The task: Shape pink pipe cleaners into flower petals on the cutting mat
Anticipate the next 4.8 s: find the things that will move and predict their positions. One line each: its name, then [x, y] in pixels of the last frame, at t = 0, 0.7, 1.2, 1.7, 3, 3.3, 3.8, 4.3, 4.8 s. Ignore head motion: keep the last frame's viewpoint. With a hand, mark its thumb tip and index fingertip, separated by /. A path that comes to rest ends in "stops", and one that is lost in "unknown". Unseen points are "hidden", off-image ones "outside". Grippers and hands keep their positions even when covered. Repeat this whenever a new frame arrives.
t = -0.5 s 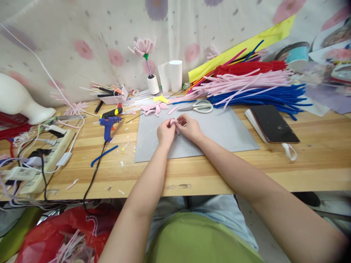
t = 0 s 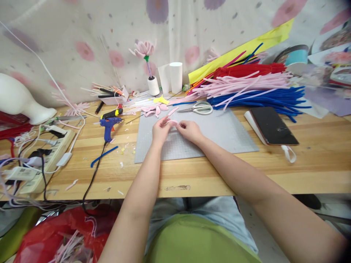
left hand: [172, 122]/[170, 116] [170, 124]/[169, 121] [172, 125]/[171, 124] [172, 124]/[171, 123] [165, 111]/[167, 119] [171, 121]/[171, 122] [167, 118]/[166, 114] [180, 118]/[177, 122] [175, 117]/[173, 122]

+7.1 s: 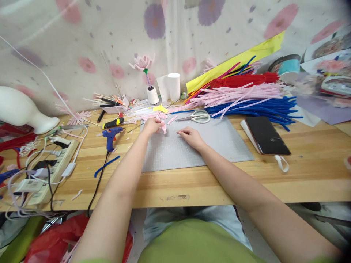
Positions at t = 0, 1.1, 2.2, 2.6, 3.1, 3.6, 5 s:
small pink pipe cleaner petal: [163, 126] [159, 118] [159, 118] [159, 118] hidden hidden hidden
bunch of straight pink pipe cleaners: hidden [222, 98] [179, 129] [180, 128] [164, 126] [171, 136] [169, 93]
right hand: [178, 132]/[177, 134] [210, 106]/[208, 105] [169, 145]/[166, 146] [177, 144]/[169, 141] [203, 126]/[200, 127] [176, 137]/[174, 136] [157, 114]/[160, 113]

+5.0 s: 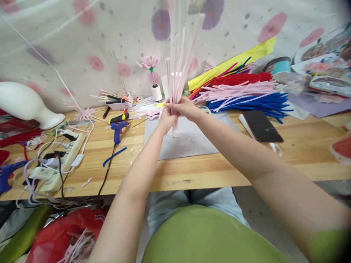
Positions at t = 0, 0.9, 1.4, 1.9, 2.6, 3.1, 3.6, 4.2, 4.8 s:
bunch of straight pink pipe cleaners: [175, 86] [176, 113] [175, 118] [171, 124] [185, 134] [217, 138] [200, 137] [186, 139] [173, 130]
left hand: [184, 110]/[179, 97] [180, 127]/[180, 130] [177, 126]/[180, 129] [176, 127]/[180, 128] [172, 137]/[172, 140] [206, 143]/[197, 133] [165, 134]/[160, 126] [186, 128]/[189, 135] [169, 129]/[167, 125]
right hand: [164, 105]/[167, 105] [166, 121]/[166, 119] [172, 126]/[174, 123] [174, 131]/[176, 128] [193, 99]/[195, 110] [203, 116]/[205, 118] [195, 114]/[195, 115] [189, 111]/[187, 116] [186, 123]/[184, 123]

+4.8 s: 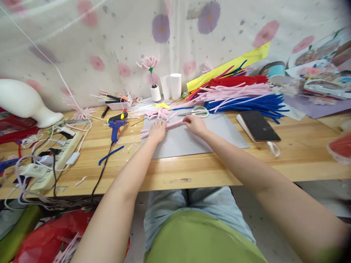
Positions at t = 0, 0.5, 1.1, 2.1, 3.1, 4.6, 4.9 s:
folded pink pipe cleaner strands: hidden hidden [171, 114] [174, 112] [174, 107] [175, 117] [178, 123]
left hand: [167, 128]/[165, 124] [162, 125]/[163, 125] [166, 119]/[166, 119] [173, 128]/[175, 130] [169, 130]/[172, 130] [176, 139]/[175, 141] [175, 144]/[174, 145]
right hand: [184, 123]/[182, 122] [176, 122]/[175, 122] [178, 115]/[177, 115] [178, 108]/[181, 111] [180, 123]/[179, 123] [180, 125]/[177, 128] [183, 122]/[183, 125]

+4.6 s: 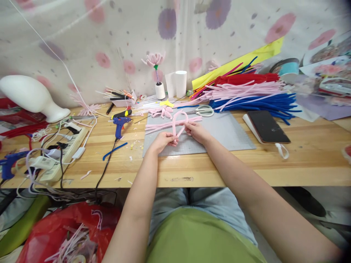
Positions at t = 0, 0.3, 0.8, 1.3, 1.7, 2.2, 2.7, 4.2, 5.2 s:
folded pink pipe cleaner strands: [179, 115] [182, 121] [180, 123] [183, 125] [186, 125] [189, 125] [186, 129] [180, 124] [176, 125]
left hand: [179, 138]/[178, 139] [178, 142]/[177, 143] [169, 134]/[169, 137] [171, 133]/[176, 131] [179, 137]/[183, 138] [186, 137]/[190, 138] [184, 129]/[187, 128] [179, 130]/[182, 133] [174, 133]/[176, 137]
right hand: [183, 123]/[180, 126] [187, 121]/[186, 124] [188, 120]/[190, 124] [193, 115]/[192, 120] [194, 113]/[192, 115] [195, 112]/[195, 112] [185, 112]/[184, 112] [183, 115]/[184, 114] [178, 116]/[178, 119]

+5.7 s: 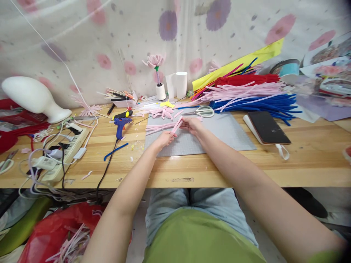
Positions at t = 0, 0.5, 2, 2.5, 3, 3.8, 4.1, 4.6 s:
folded pink pipe cleaner strands: [177, 126] [177, 126] [171, 121] [162, 120] [163, 121] [163, 122] stops
white-handled scissors: [200, 112] [200, 112] [195, 109] [188, 119] [186, 122] [186, 125] stops
left hand: [175, 133]/[176, 137] [174, 134]/[177, 138] [163, 130]/[167, 132] [159, 130]/[160, 130] [160, 127]/[162, 132] [160, 129]/[162, 133] [159, 128]/[161, 133] [162, 126]/[164, 133]
right hand: [182, 119]/[180, 120] [179, 117]/[178, 120] [202, 111]/[200, 108] [184, 122]/[189, 121] [185, 118]/[184, 129] [184, 119]/[184, 134] stops

